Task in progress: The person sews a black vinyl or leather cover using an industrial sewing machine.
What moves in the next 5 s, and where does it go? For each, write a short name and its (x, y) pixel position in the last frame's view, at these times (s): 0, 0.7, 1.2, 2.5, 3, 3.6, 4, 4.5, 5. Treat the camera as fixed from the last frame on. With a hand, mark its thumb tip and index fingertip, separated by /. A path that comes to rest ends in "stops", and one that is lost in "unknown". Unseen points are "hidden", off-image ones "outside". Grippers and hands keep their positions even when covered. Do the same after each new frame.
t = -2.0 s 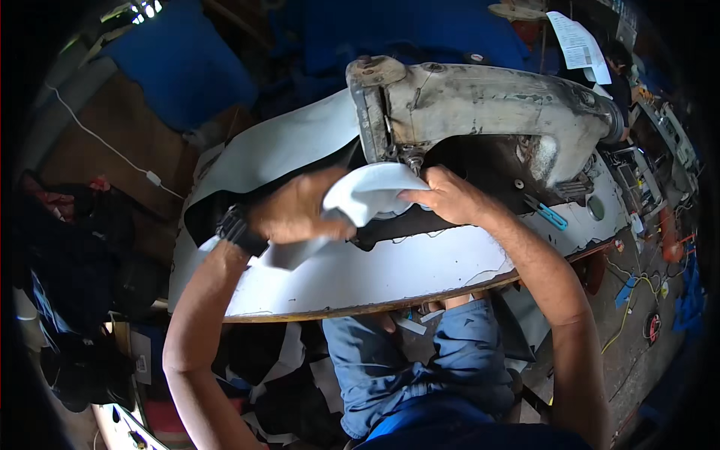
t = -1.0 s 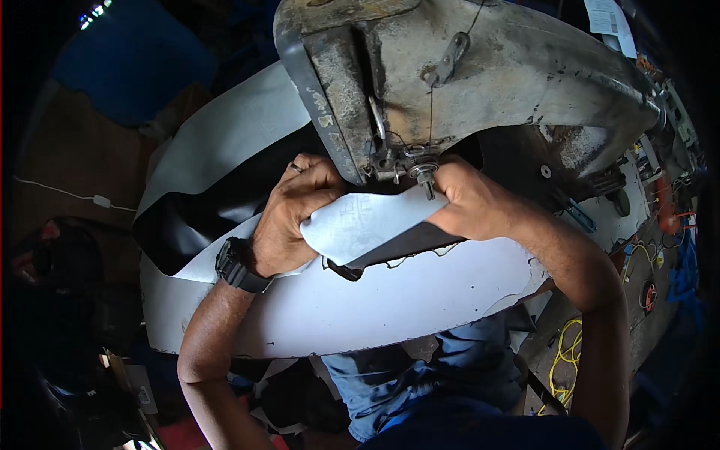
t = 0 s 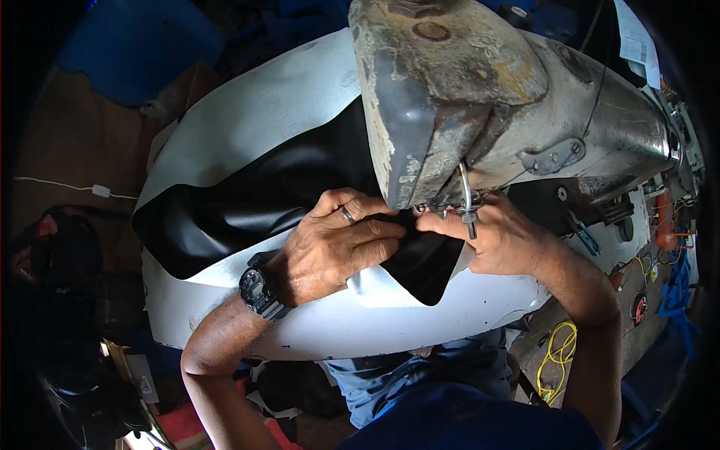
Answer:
black vinyl cover with white backing: (315, 180) (325, 183) (318, 178) (314, 171) (315, 171) (312, 173) (307, 174) (296, 176) (296, 192)
left hand: (378, 259)/(391, 246) (374, 264)/(387, 258) (369, 259)/(386, 250) (368, 250)/(380, 238) (367, 251)/(378, 237) unknown
right hand: (455, 242)/(433, 230) (445, 257)/(441, 249) (452, 252)/(432, 243) (448, 235)/(426, 230) (447, 240)/(427, 232) (444, 234)/(423, 227) (438, 229)/(418, 223) (436, 225)/(412, 214) (437, 235)/(420, 227)

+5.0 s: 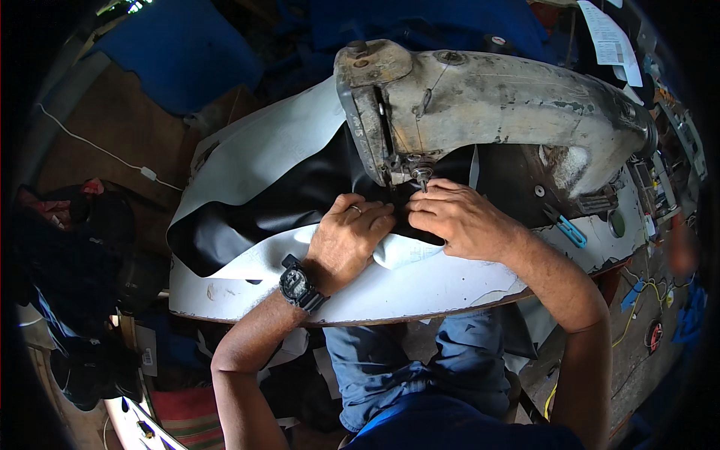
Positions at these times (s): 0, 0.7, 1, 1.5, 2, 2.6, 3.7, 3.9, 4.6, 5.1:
black vinyl cover with white backing: (315, 186) (315, 188) (315, 193) (312, 207) (315, 210) (319, 208) (311, 207) (323, 204) (334, 251) (350, 279)
left hand: (377, 237)/(387, 219) (378, 237)/(388, 219) (379, 240)/(392, 220) (387, 262)/(399, 229) (392, 262)/(399, 227) (396, 252)/(400, 219) (399, 244)/(397, 210) (325, 203)/(319, 182) (324, 282)/(318, 268) (396, 257)/(401, 221)
right hand: (427, 229)/(412, 220) (430, 225)/(412, 216) (436, 222)/(416, 211) (445, 221)/(424, 213) (441, 225)/(423, 209) (447, 210)/(421, 201) (449, 200)/(420, 189) (439, 233)/(421, 212) (488, 321)/(486, 310) (457, 352)/(448, 344)

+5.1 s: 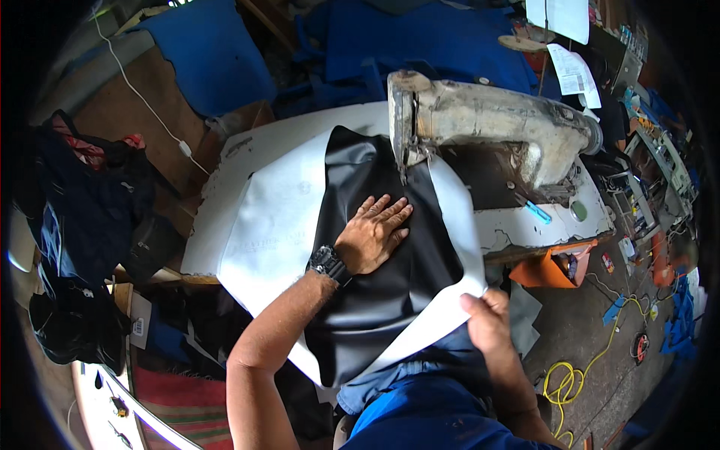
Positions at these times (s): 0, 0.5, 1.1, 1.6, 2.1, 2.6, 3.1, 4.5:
black vinyl cover with white backing: (366, 242) (369, 234) (373, 231) (367, 233) (367, 229) (368, 223) (368, 222) (366, 215)
left hand: (400, 231)/(405, 204) (400, 265)/(407, 244) (405, 258)/(409, 247) (408, 260)/(411, 247) (402, 255)/(399, 243) (391, 265)/(394, 234) (394, 261)/(404, 230) (395, 237)/(401, 211)
right hand: (456, 297)/(447, 293) (478, 303)/(474, 301) (567, 213)/(571, 202) (402, 219)/(410, 187) (405, 225)/(404, 207) (414, 246)/(415, 213) (415, 249)/(415, 215) (420, 211)/(414, 196)

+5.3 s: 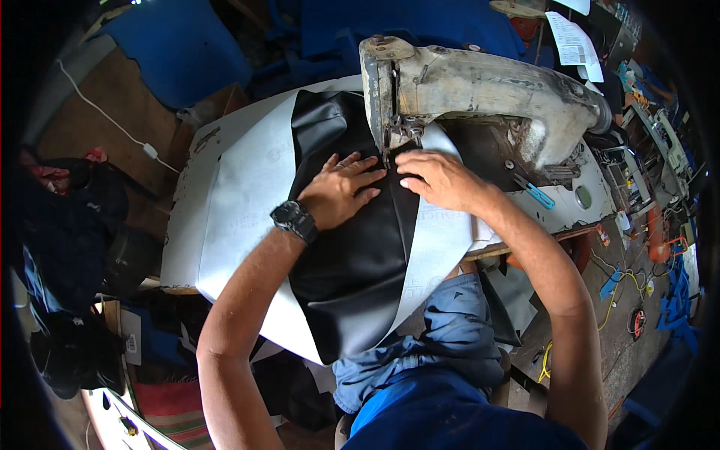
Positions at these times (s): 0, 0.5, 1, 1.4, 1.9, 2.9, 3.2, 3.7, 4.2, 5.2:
black vinyl cover with white backing: (343, 211) (334, 210) (340, 204) (338, 202) (339, 201) (334, 191) (331, 189) (325, 185) (319, 184) (315, 191)
left hand: (379, 202)/(383, 177) (385, 261)/(389, 243) (386, 236)/(382, 226) (389, 263)/(386, 248) (388, 261)/(388, 248) (385, 225)/(390, 207) (385, 214)/(388, 197) (389, 201)/(384, 185) (385, 191)/(381, 172) (386, 278)/(387, 219)
right hand: (402, 184)/(401, 173) (397, 198)/(395, 184) (439, 242)/(419, 217) (440, 261)/(426, 242) (439, 269)/(427, 240) (445, 219)/(425, 202) (445, 211)/(422, 190) (443, 197)/(420, 174) (436, 183)/(419, 163) (416, 228)/(402, 208)

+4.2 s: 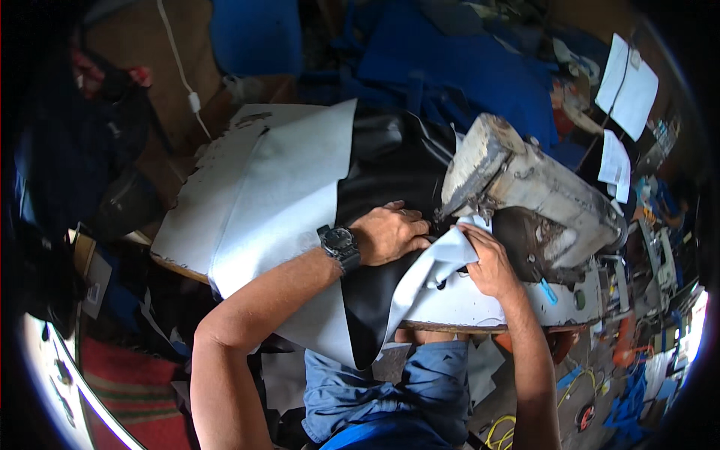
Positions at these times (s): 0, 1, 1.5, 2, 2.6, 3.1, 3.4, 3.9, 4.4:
black vinyl cover with white backing: (360, 214) (369, 225) (396, 223) (384, 219) (394, 207) stops
left hand: (425, 246)/(424, 226) (402, 328)/(430, 277) (379, 298)/(403, 275) (378, 313)/(397, 283) (392, 305)/(416, 283) (393, 306)/(418, 284) (404, 310)/(415, 285) (409, 315)/(424, 288) (407, 297)/(417, 280)
right hand: (468, 252)/(459, 229) (442, 289)/(439, 269) (444, 295)/(439, 261) (436, 304)/(432, 282) (452, 298)/(441, 281) (455, 303)/(441, 273) (451, 307)/(438, 285) (454, 313)/(439, 291) (459, 296)/(442, 280)

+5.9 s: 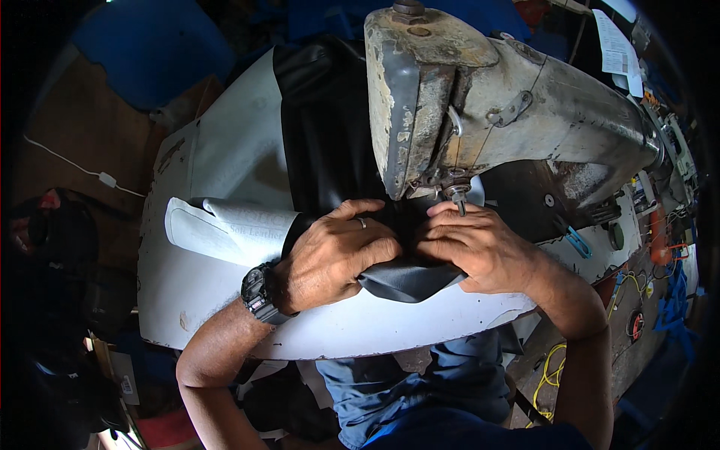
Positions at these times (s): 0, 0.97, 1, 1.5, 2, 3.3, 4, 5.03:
black vinyl cover with white backing: (326, 174) (320, 170) (320, 170) (319, 171) (315, 175) (316, 197) (321, 208) (314, 210)
left hand: (370, 268)/(398, 250) (381, 242)/(390, 236) (381, 242)/(390, 236) (376, 257)/(390, 241) (375, 257)/(386, 240) (392, 252)/(400, 235) (403, 263)/(410, 238) (416, 238)/(416, 215)
right hand: (442, 262)/(419, 248) (440, 244)/(417, 232) (438, 241)/(416, 231) (441, 252)/(421, 243) (440, 242)/(422, 236) (454, 229)/(432, 224) (454, 224)/(431, 223) (444, 210)/(421, 204)

